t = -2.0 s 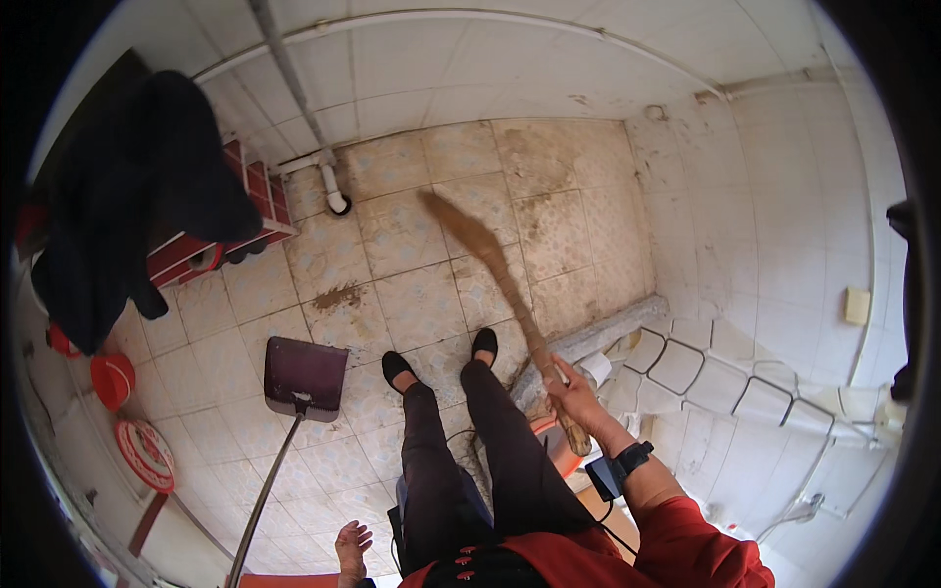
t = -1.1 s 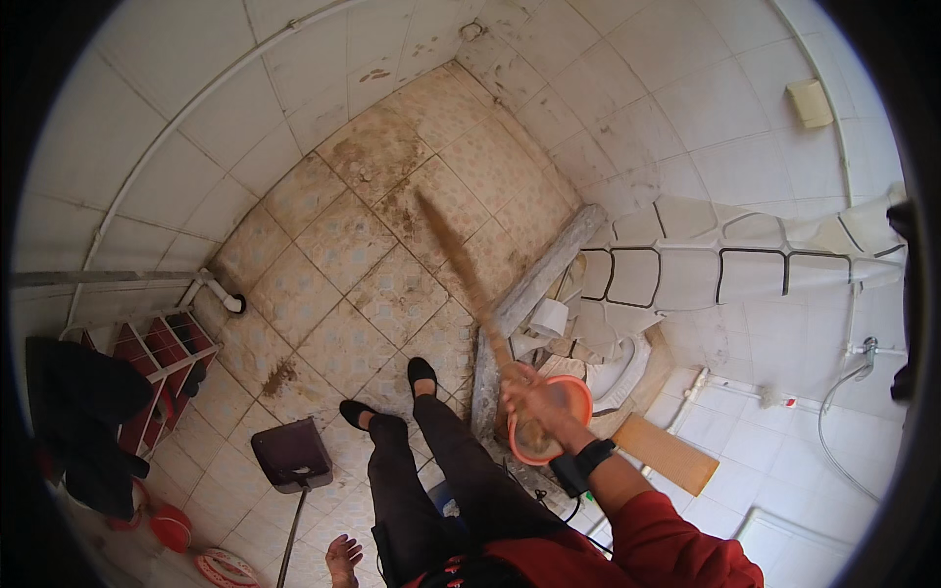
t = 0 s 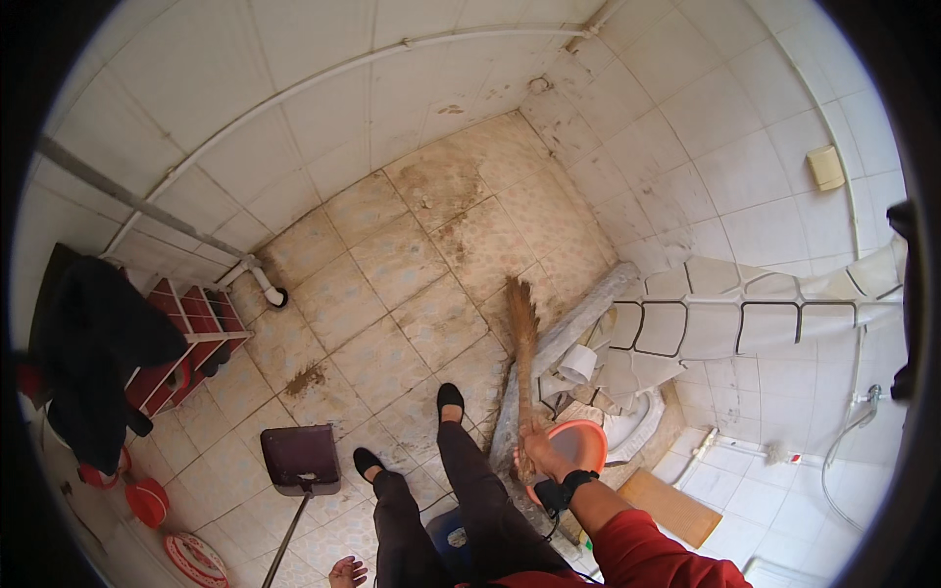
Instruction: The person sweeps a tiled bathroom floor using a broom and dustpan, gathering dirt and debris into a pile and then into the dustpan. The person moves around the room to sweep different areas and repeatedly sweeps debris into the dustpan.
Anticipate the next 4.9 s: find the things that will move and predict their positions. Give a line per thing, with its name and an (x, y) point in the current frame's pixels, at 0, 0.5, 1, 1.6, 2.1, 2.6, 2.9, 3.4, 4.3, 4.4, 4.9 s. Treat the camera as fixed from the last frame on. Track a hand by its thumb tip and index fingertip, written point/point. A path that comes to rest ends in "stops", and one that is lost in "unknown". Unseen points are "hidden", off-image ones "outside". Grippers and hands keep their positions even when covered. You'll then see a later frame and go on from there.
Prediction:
brown straw broom: (525, 345) (469, 403) (433, 432) (576, 404) (510, 324) (429, 366) (360, 365) (309, 305) (286, 356) (299, 365) (286, 400)
left hand: (347, 560)/(353, 555) (295, 564)/(300, 557) (301, 569)/(307, 563) (296, 559)/(298, 557) (316, 575)/(320, 570) outside outside outside/(423, 587) outside outside outside
right hand: (521, 426)/(530, 419) (472, 497)/(485, 481) (410, 523)/(419, 510) (557, 509)/(564, 495) (528, 456)/(542, 427) (440, 454)/(454, 433) (436, 476)/(437, 438) (397, 361)/(366, 327) (377, 399)/(345, 371) (407, 403)/(370, 377) (352, 460)/(341, 427)

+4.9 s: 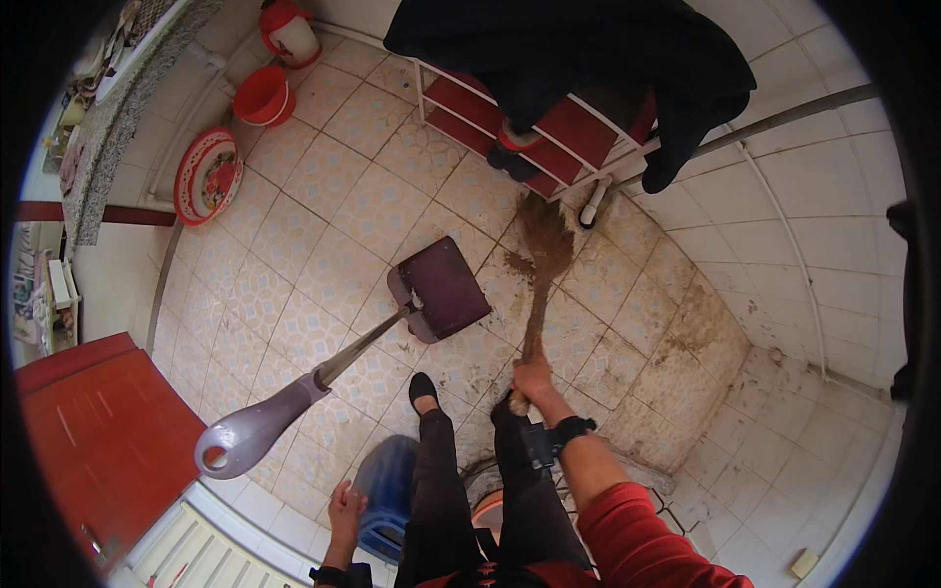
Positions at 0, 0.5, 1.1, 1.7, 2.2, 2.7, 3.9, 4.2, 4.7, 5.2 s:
brown straw broom: (545, 273) (555, 289) (520, 281) (541, 279) (450, 228) (398, 190) (509, 255) (452, 281) (454, 216) (558, 322)
purple long-handled dustpan: (434, 293) (434, 293) (419, 288) (302, 265) (300, 269) stops
left hand: (354, 492)/(352, 482) (353, 388)/(315, 328) (267, 322)/(271, 320) (160, 299)/(166, 301) (149, 301)/(153, 299) (150, 318)/(154, 311) (144, 310)/(151, 306) (144, 309)/(151, 305) (142, 311)/(148, 306) (139, 304)/(147, 297)
right hand: (515, 361)/(537, 336) (545, 401)/(565, 370) (524, 419)/(542, 385) (491, 338)/(519, 326) (399, 260)/(433, 254) (350, 232)/(383, 224) (483, 346)/(507, 330) (441, 404)/(465, 379) (438, 320)/(458, 292) (510, 445)/(535, 429)

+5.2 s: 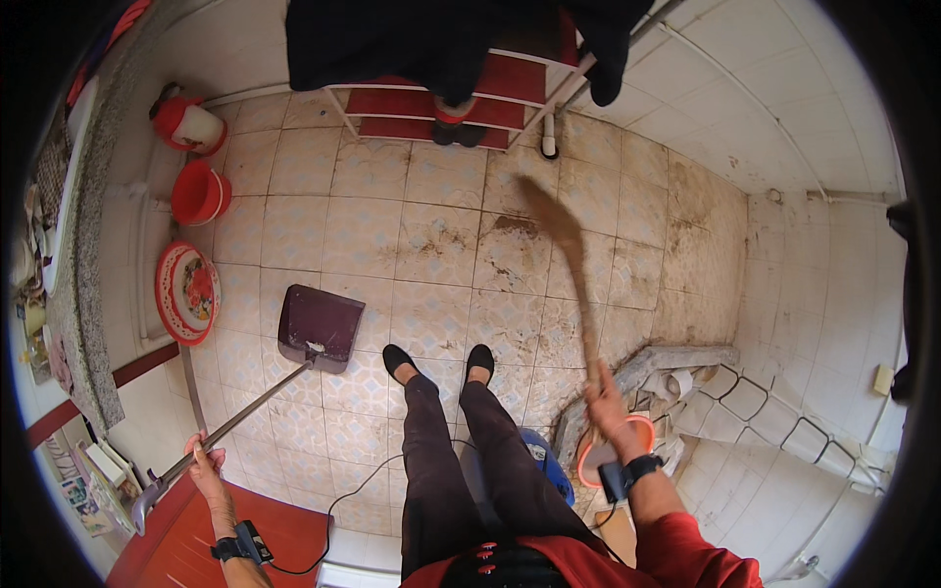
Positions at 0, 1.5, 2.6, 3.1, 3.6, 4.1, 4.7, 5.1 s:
brown straw broom: (573, 257) (474, 334) (463, 339) (646, 349) (486, 299) (538, 238) (436, 222) (391, 262)
purple long-handled dustpan: (319, 332) (322, 339) (326, 340) (327, 333) (327, 330) (317, 330) (270, 342) (242, 351)
left hand: (194, 444)/(197, 433) (198, 439)/(200, 431) (197, 435)/(200, 426) (193, 438)/(196, 431) (194, 442)/(199, 435) (204, 449)/(207, 441) (200, 460)/(199, 452) (199, 458)/(199, 448)
right hand: (585, 386)/(599, 362) (452, 439)/(472, 418) (444, 446)/(460, 424) (625, 384)/(622, 385) (478, 415)/(496, 390) (522, 328)/(539, 308) (471, 349)/(484, 312) (428, 365)/(435, 328)

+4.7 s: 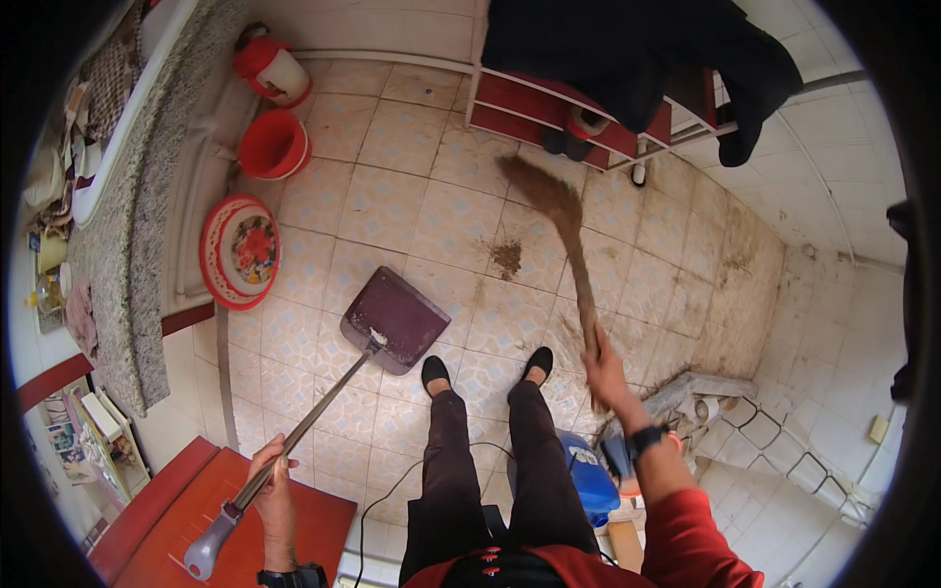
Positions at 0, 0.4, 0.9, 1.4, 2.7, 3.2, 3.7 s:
brown straw broom: (569, 231) (510, 260) (593, 306) (620, 312) (493, 299) (481, 320) (531, 317)
purple long-handled dustpan: (391, 325) (366, 333) (395, 334) (387, 333) (355, 345) (357, 353) (301, 379)
left hand: (281, 456)/(279, 446) (287, 455)/(287, 443) (316, 405)/(316, 392) (301, 382)/(300, 372) (282, 380)/(284, 370) (260, 392)/(260, 382) (240, 424)/(241, 416)
right hand: (585, 355)/(600, 322) (534, 365)/(545, 331) (573, 424)/(596, 398) (595, 389)/(613, 371) (509, 416)/(520, 377) (535, 446)/(544, 409) (522, 416)/(539, 389)

